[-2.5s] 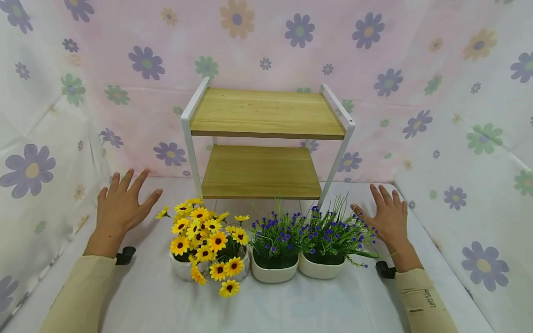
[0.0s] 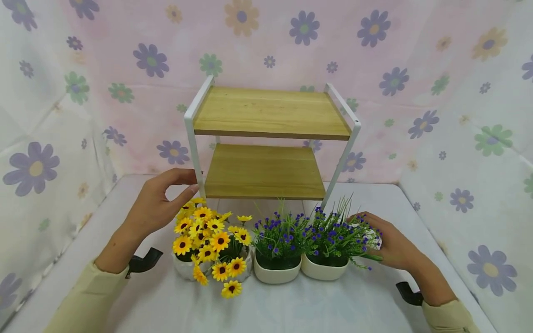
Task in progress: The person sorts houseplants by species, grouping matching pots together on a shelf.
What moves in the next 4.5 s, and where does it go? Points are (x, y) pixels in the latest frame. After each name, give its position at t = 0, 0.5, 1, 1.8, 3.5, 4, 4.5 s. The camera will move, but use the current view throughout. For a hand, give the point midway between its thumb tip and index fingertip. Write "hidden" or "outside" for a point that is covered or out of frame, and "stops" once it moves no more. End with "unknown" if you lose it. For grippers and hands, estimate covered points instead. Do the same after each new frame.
purple-flowered plant in cream oval pot: (328, 252) (328, 252) (328, 252) (333, 248) hidden (379, 159) hidden
right hand: (349, 234) (338, 251) (327, 256) (330, 251) unknown

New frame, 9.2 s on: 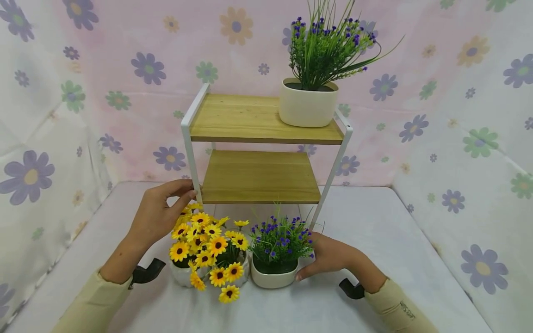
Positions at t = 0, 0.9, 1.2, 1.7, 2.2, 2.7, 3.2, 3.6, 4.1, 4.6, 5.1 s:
purple-flowered plant in cream oval pot: (275, 258) (275, 257) (276, 255) (281, 246) (284, 234) (286, 224) (287, 206) (278, 186) (259, 142) (236, 106) (228, 90)
right hand: (284, 255) (276, 254) (278, 251) (283, 243) (290, 231) (294, 221) (296, 204) (288, 183) (272, 150) (247, 119) (242, 101)

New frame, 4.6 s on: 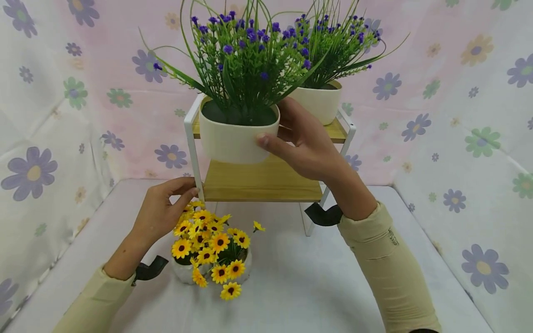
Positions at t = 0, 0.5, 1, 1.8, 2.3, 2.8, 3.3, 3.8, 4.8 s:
purple-flowered plant in cream oval pot: (240, 104) (232, 88) (229, 79) stops
right hand: (251, 116) (245, 99) (242, 89) (243, 83) (249, 97) (263, 123) (267, 175) (260, 209) (235, 253)

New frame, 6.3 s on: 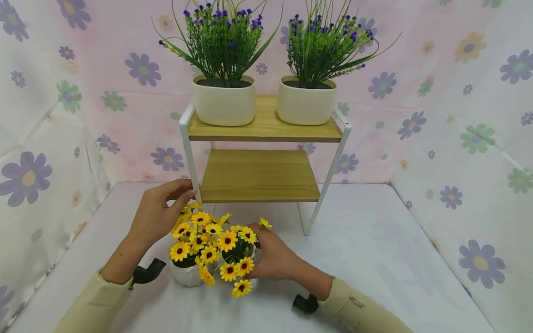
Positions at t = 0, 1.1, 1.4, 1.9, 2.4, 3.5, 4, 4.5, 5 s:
yellow daisies in round white pot: (237, 255) (266, 220) (280, 203) (287, 188) (290, 180) (291, 173) stops
right hand: (230, 255) (265, 219) (278, 206) (285, 195) (287, 185) (295, 174) (295, 174) (296, 174) (298, 182)

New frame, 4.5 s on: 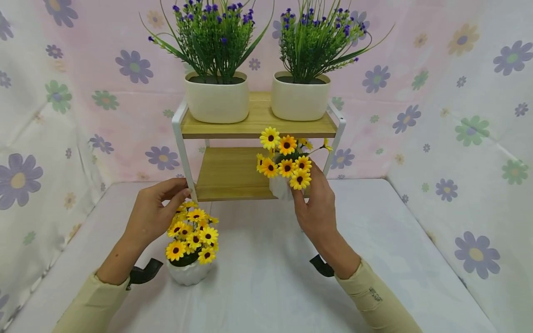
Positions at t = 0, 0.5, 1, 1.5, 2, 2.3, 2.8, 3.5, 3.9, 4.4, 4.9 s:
yellow daisies in round white pot: (191, 245) (191, 245) (191, 245) (191, 245) (191, 245) (191, 245) (191, 245) (191, 246) (192, 251) (198, 254) (213, 237)
right hand: (291, 170) (294, 179) (280, 202) (246, 226) (222, 243) (209, 252) (191, 254) (191, 251) (193, 255) (197, 255) (211, 245)

